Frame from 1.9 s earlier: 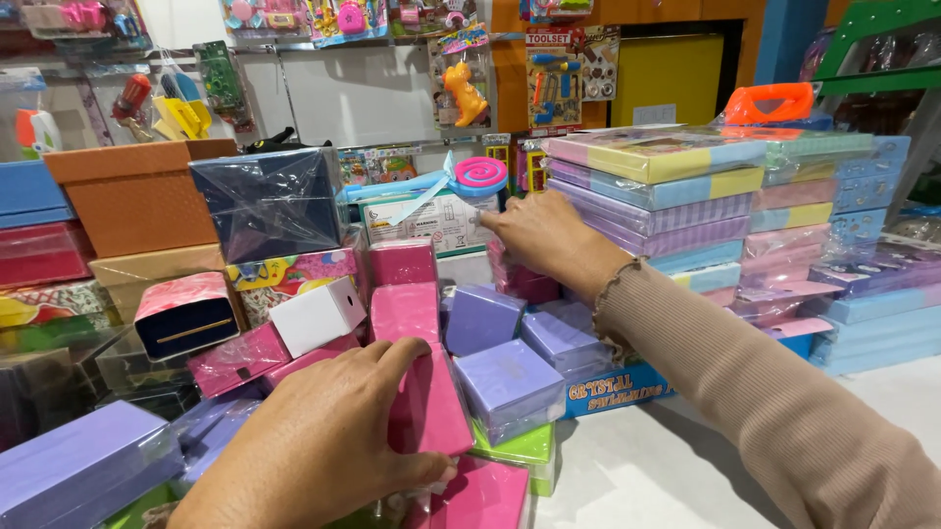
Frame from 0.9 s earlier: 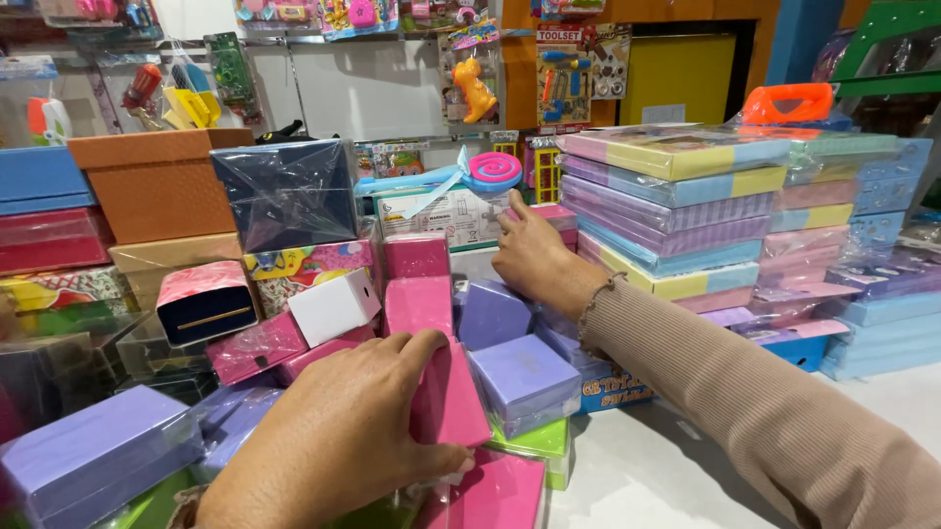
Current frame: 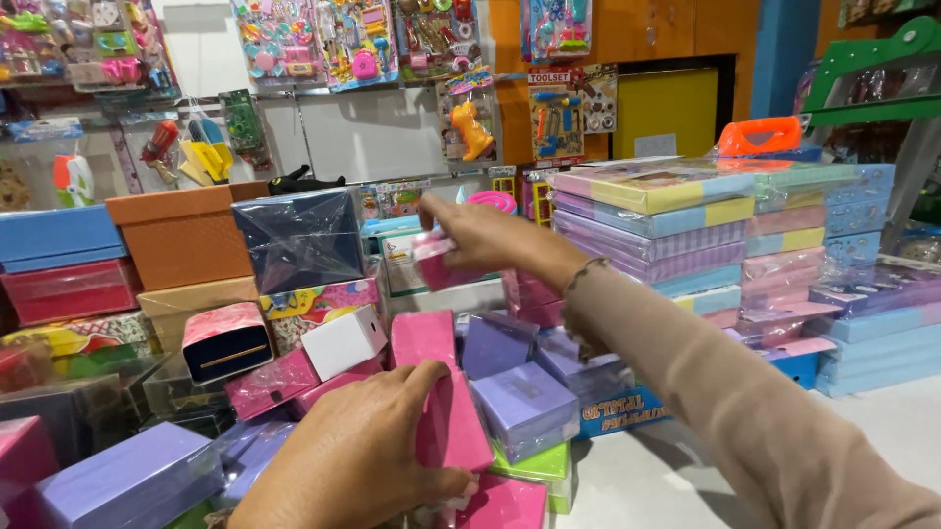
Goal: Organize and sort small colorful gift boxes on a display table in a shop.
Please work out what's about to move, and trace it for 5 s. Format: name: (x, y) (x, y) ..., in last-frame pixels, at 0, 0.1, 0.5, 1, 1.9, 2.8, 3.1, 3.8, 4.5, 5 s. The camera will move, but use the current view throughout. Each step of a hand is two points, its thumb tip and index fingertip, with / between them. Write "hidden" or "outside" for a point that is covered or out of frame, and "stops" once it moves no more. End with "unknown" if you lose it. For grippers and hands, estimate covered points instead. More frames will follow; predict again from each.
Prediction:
pink gift box: (453, 423) (455, 421) (455, 422) (456, 420) (362, 293) (366, 290) (357, 296) (322, 287) (393, 347) (416, 367)
pink gift box: (441, 260) (462, 229) (514, 231) (513, 230) (529, 222) stops
pink gift box: (423, 338) (423, 338) (423, 338) (423, 338) (435, 331) (461, 322) (451, 276) (391, 238) (374, 260) (383, 277)
left hand: (466, 494)/(433, 378) (469, 490)/(436, 376) (467, 487)/(434, 381) (469, 481)/(436, 374) (408, 333)/(318, 235) (417, 324)/(323, 235) (401, 319)/(310, 237) (294, 282)/(296, 223) (405, 389)/(338, 219) (454, 416)/(389, 232)
right hand: (437, 262)/(428, 229) (468, 243)/(439, 194) (521, 225)/(511, 212) (528, 227)/(512, 206) (427, 308)/(419, 268) (459, 290)/(451, 271) (459, 287)/(444, 233) (424, 236)/(409, 199) (413, 294)/(390, 249) (437, 305)/(384, 239)

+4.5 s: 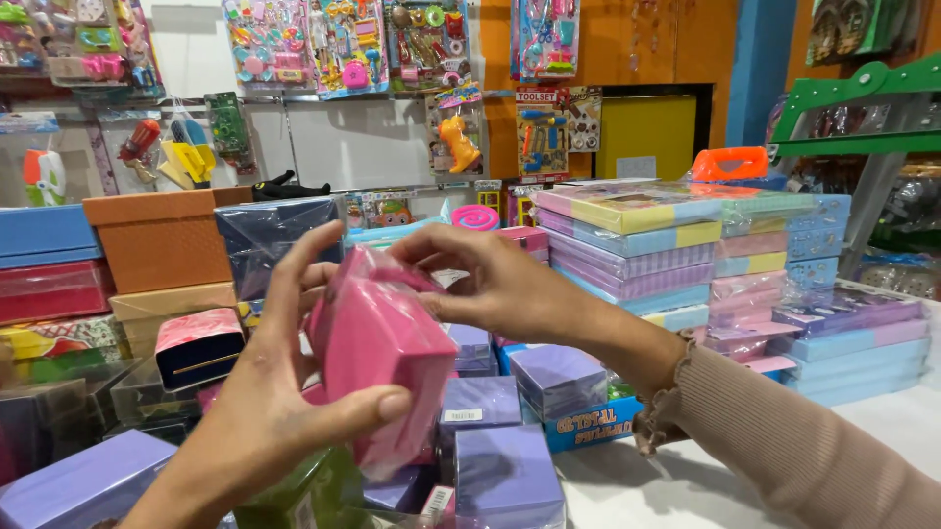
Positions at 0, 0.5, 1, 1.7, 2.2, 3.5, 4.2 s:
pink gift box: (385, 360) (407, 380) (337, 323) (328, 307) (326, 313) (326, 321) (316, 310)
pink gift box: (375, 276) (382, 293) (307, 275) (280, 257) (273, 266) (271, 275) (264, 262)
purple gift box: (559, 379) (559, 379) (548, 383) (495, 309) (455, 330) (464, 316) (464, 316)
purple gift box: (479, 403) (479, 403) (479, 403) (479, 403) (479, 403) (479, 403) (445, 283)
left hand: (397, 401)/(334, 233) (442, 429)/(385, 248) (387, 360)/(310, 240) (368, 338)/(279, 214) (359, 339)/(274, 221) (362, 343)/(278, 226) (355, 336)/(268, 224)
right hand: (406, 308)/(384, 263) (428, 319)/(378, 254) (558, 407)/(505, 340) (513, 339)/(502, 306) (466, 340)/(447, 309) (474, 321)/(438, 272) (472, 329)/(436, 278)

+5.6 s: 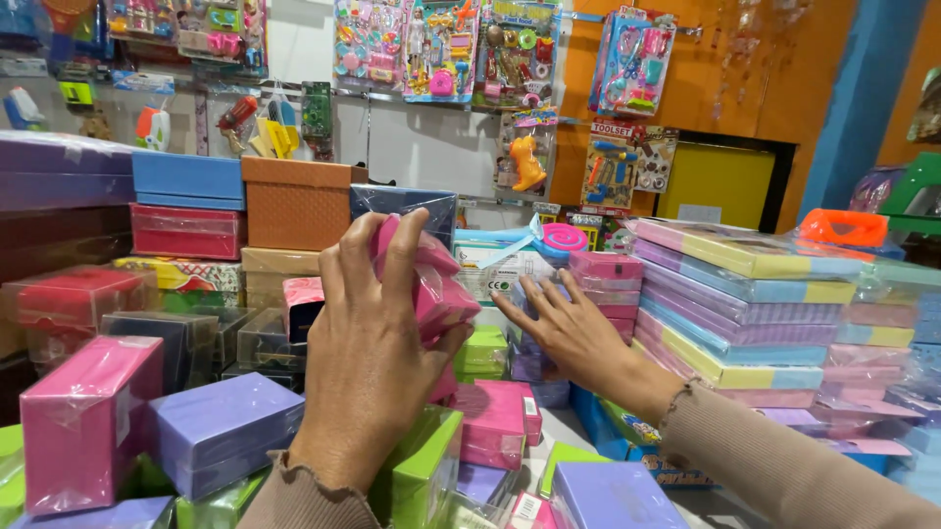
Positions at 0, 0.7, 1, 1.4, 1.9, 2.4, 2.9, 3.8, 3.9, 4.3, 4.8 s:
pink gift box: (441, 301) (435, 306) (427, 307) (428, 308) (428, 307) (425, 300) (421, 298) (430, 298) (431, 300) (435, 290) (428, 297)
pink gift box: (490, 423) (490, 423) (490, 423) (490, 423) (490, 423) (502, 415) (596, 236) (599, 241) (598, 242) (627, 232) (627, 232)
pink gift box: (519, 403) (519, 403) (519, 403) (519, 403) (519, 403) (519, 403) (519, 403) (519, 403) (519, 403) (519, 403) (500, 398)
left hand: (466, 329)/(418, 206) (460, 334)/(413, 211) (453, 337)/(402, 214) (450, 341)/(402, 218) (452, 338)/(404, 217) (451, 332)/(403, 213) (447, 331)/(398, 212) (451, 327)/(404, 214) (450, 328)/(405, 214) (456, 321)/(409, 202) (452, 326)/(404, 208)
right hand: (549, 379)/(495, 287) (564, 377)/(490, 295) (551, 346)/(484, 296) (555, 357)/(490, 292) (535, 365)/(501, 323) (482, 391)/(486, 383) (564, 288)/(560, 233) (601, 258)/(601, 227) (607, 248)/(601, 225) (533, 368)/(515, 340) (496, 437)/(481, 377)

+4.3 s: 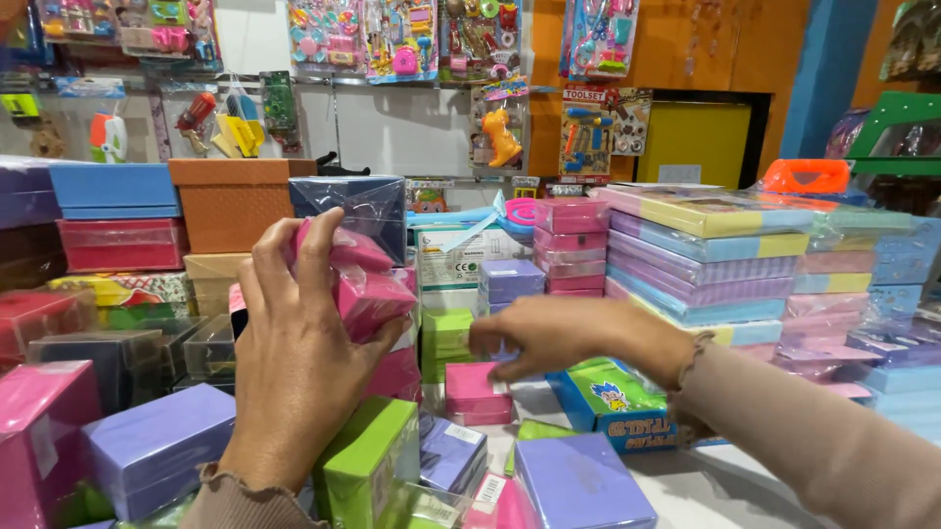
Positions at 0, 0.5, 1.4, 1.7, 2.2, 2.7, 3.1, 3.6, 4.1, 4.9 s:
pink gift box: (353, 250) (347, 257) (349, 260) (346, 260) (340, 254) (336, 262) (339, 254) stops
purple gift box: (582, 482) (582, 482) (582, 482) (582, 482) (582, 482) (582, 482) (582, 482) (551, 414) (487, 245) (510, 258)
pink gift box: (478, 392) (459, 401) (520, 300) (527, 236) (515, 189) (547, 352) (578, 347) stops
left hand: (403, 329)/(331, 213) (398, 335)/(326, 220) (401, 339)/(325, 221) (398, 338)/(322, 224) (390, 336)/(315, 219) (391, 340)/(317, 224) (392, 329)/(315, 217) stops
right hand: (496, 363)/(478, 336) (470, 435)/(451, 376) (540, 323)/(495, 286) (572, 266)/(519, 229) (572, 208)/(525, 169) (585, 364)/(538, 338) (575, 365)/(535, 321) (567, 485)/(494, 378) (499, 280)/(467, 224) (527, 383)/(485, 339)

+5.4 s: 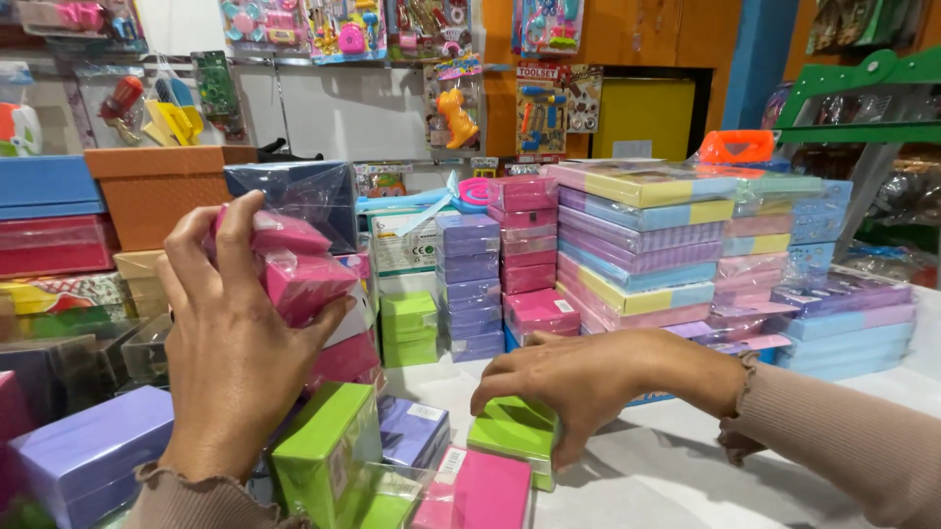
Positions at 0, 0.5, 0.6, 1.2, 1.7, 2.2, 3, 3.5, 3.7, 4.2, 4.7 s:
pink gift box: (309, 284) (315, 284) (318, 284) (323, 281) (309, 282) (306, 284) (283, 273) (278, 265) (273, 266) (247, 261) (245, 267)
pink gift box: (284, 232) (288, 231) (291, 231) (293, 229) (282, 228) (279, 233) (253, 218) (243, 209) (238, 208) (209, 204) (212, 211)
green gift box: (513, 433) (425, 276) (412, 291) (455, 379) (436, 376) (408, 294) stops
green gift box: (328, 451) (328, 451) (328, 451) (328, 451) (328, 451) (328, 451) (328, 451) (328, 451) (311, 485) (414, 238) (397, 266)
left hand: (345, 307)/(251, 195) (351, 308)/(257, 195) (352, 305)/(257, 192) (361, 303)/(263, 188) (347, 305)/(248, 189) (344, 305)/(243, 189) (329, 302)/(225, 184) (325, 284)/(198, 169) (321, 285)/(193, 171) (304, 264)/(150, 179) (297, 278)/(153, 178)
right hand: (563, 476)/(472, 415) (444, 312)/(408, 244) (430, 320)/(404, 260) (412, 367)/(410, 307) (463, 399)/(425, 356) (430, 323)/(408, 276) (420, 403)/(386, 376) (363, 394)/(331, 374) (364, 466)/(292, 419) (431, 268)/(431, 220) (420, 275)/(407, 253)

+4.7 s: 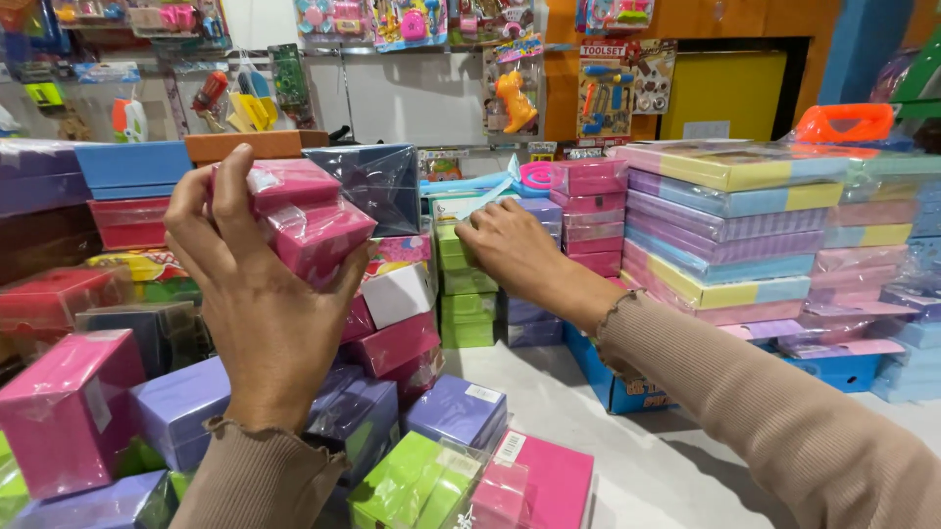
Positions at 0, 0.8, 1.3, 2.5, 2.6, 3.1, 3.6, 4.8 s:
green gift box: (413, 483) (400, 487) (462, 449) (452, 215) (450, 221) (456, 216) (469, 215) (469, 215)
left hand: (365, 253)/(242, 153) (358, 244)/(243, 169) (364, 247)/(247, 161) (357, 257)/(237, 158) (357, 259)/(238, 159) (354, 261)/(233, 162) (358, 254)/(237, 162) (354, 253)/(227, 169)
right hand: (481, 256)/(468, 233) outside/(431, 448) (497, 465)/(437, 416) (443, 246)/(470, 187) (453, 249)/(469, 201) (482, 220)/(476, 207) (521, 389)/(504, 339) (442, 366)/(410, 319)

